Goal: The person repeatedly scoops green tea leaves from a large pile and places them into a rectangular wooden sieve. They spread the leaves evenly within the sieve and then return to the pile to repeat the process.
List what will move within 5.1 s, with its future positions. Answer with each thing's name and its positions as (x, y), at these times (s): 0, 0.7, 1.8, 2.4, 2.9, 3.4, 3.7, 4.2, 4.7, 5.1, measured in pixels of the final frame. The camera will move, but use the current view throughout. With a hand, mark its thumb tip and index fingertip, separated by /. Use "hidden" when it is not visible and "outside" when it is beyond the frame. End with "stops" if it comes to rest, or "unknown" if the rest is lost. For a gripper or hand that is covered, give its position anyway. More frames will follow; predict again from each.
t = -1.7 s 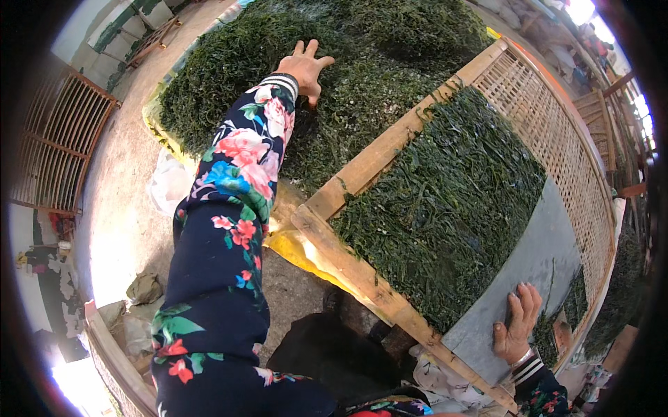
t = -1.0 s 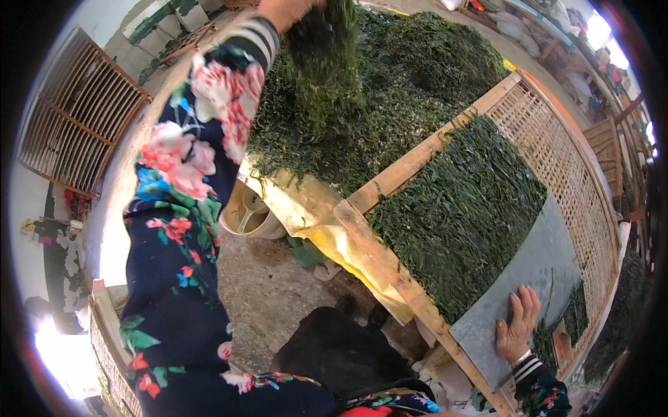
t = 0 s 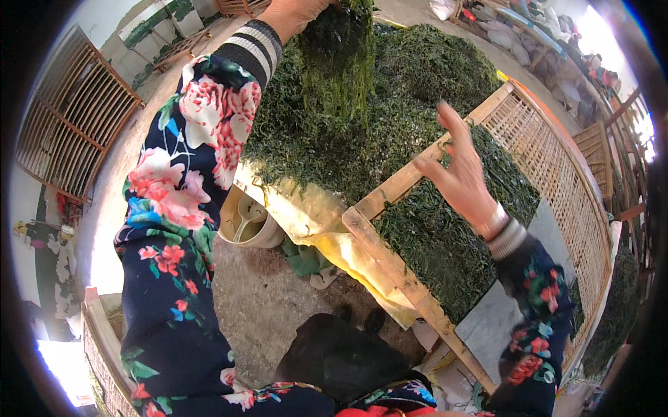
bunch of long green strands: (337, 52) (367, 122) (379, 75) (414, 96) (528, 228) (537, 331) (535, 340) (539, 360) (545, 364) (540, 355)
left hand: outside (319, 153)/(316, 104) (361, 123)/(360, 124) (415, 116)/(401, 68) (503, 222)/(491, 222) (528, 306)/(521, 298) (537, 344)/(554, 331) (513, 364)/(533, 346) (518, 364)/(540, 347) (537, 346)/(545, 328)
right hand: (416, 159)/(441, 109) (358, 99)/(361, 108) (392, 29)/(399, 37) (415, 73)/(425, 72) (549, 237)/(545, 244) (553, 344)/(549, 353) (546, 350)/(543, 357) (557, 369)/(561, 363) (544, 385)/(557, 372) (554, 370)/(565, 361)

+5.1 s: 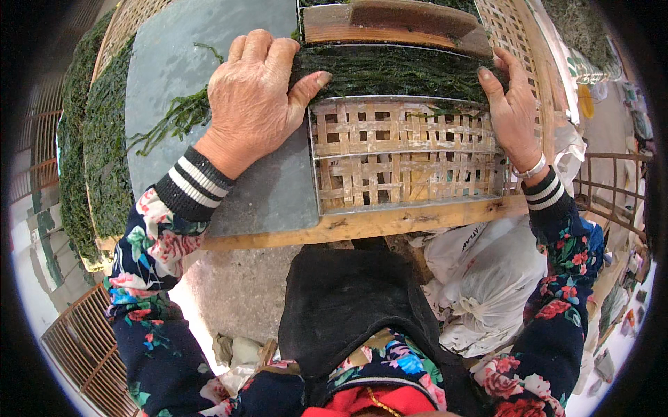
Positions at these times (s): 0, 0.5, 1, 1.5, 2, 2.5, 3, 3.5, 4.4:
bunch of long green strands: (391, 73) (393, 71) (391, 69) (396, 67) (406, 68) (408, 67) (403, 65) (395, 63) (350, 59)
left hand: (325, 76)/(294, 52) (320, 63)/(290, 67) (307, 64)/(281, 66) (313, 116)/(329, 70) (314, 117)/(326, 73) (315, 115)/(326, 71) (314, 117)/(329, 67) (314, 110)/(323, 59) (309, 111)/(316, 69)
right hand: (480, 70)/(495, 48) (480, 65)/(494, 57) (483, 61)/(493, 61) (479, 60)/(488, 60) (494, 57)/(500, 55) (500, 60)/(504, 57) (495, 67)/(496, 54) (485, 74)/(491, 53) (382, 102)/(369, 58)

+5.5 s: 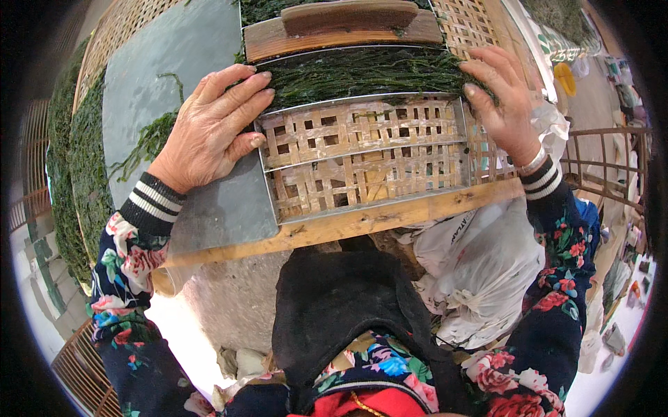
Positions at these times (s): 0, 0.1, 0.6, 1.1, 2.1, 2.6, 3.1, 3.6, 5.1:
bunch of long green strands: (362, 73) (354, 73) (348, 73) (275, 85) (91, 197) stops
left hand: (262, 137)/(263, 92) (264, 138)/(264, 91) (265, 135)/(266, 90) (265, 121)/(268, 79) (90, 235)/(86, 230) (112, 230)/(95, 228) (114, 234)/(98, 231) (112, 231)/(97, 228) (109, 226)/(96, 224)
right hand: (466, 90)/(456, 61) (443, 105)/(428, 80) (471, 81)/(472, 62) (374, 103)/(351, 60) (143, 126)/(131, 118) (92, 172)/(84, 164) (89, 129)/(77, 100) (85, 111)/(81, 99) (110, 137)/(107, 109)

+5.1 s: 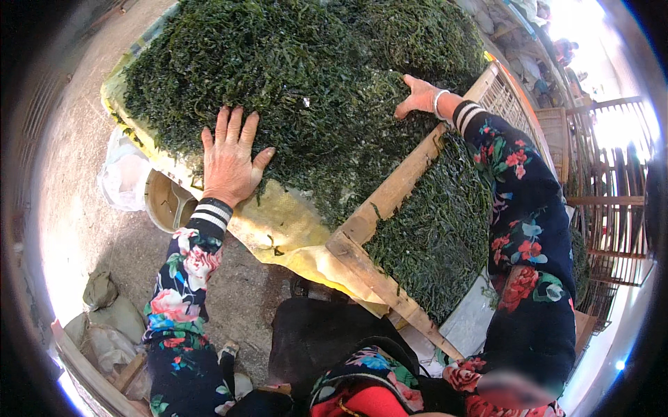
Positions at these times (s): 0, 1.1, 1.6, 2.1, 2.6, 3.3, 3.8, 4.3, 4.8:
handful of short green leaf pieces: (409, 78) (415, 41) (370, 91) (381, 75) (404, 46) (499, 205) (519, 281) (503, 316) (501, 320)
right hand: (393, 117)/(400, 80) (406, 58)/(421, 30) (371, 103)/(358, 66) (392, 69)/(391, 47) (412, 47)/(413, 33) (552, 80)/(549, 79) (518, 284)/(527, 268) (507, 321)/(513, 315) (504, 322)/(507, 317)

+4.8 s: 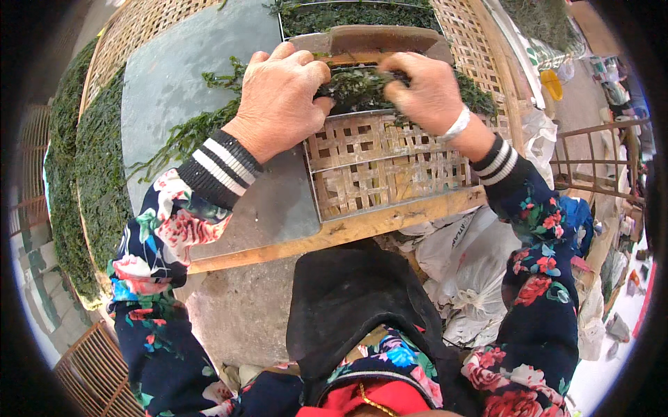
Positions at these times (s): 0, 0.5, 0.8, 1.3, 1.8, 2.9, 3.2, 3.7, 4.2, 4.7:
handful of short green leaf pieces: (357, 89) (353, 88) (384, 85) (319, 85) (342, 84) (297, 87) (289, 87) (332, 79) (389, 73) (405, 75)
left hand: (318, 103)/(317, 82) (319, 108)/(325, 92) (310, 107)/(310, 100) (294, 102)/(301, 92) (308, 109)/(308, 89) (268, 127)/(266, 104) (271, 131)/(269, 107) (310, 124)/(316, 90) (367, 122)/(377, 83) (383, 122)/(392, 84)
right hand: (381, 82)/(375, 69) (390, 114)/(378, 91) (444, 103)/(441, 88) (359, 120)/(331, 93) (405, 107)/(381, 81) (348, 114)/(321, 83) (338, 122)/(308, 93) (383, 104)/(356, 82) (428, 113)/(412, 84) (435, 109)/(424, 80)

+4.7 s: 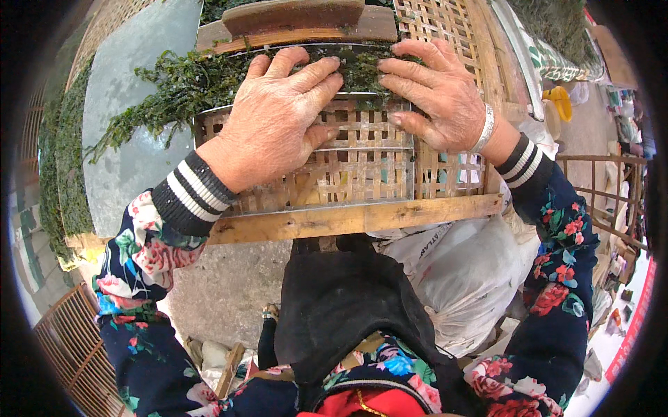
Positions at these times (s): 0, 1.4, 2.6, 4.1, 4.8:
handful of short green leaf pieces: (357, 69) (368, 65) (287, 68) (289, 69) (194, 85)
left hand: (321, 128)/(336, 80) (336, 119)/(359, 75) (360, 121)/(392, 72) (254, 122)/(254, 76) (213, 156)/(204, 135)
right hand: (397, 117)/(385, 77) (408, 96)/(398, 67) (418, 97)/(417, 51) (364, 105)/(344, 65) (248, 115)/(223, 82)

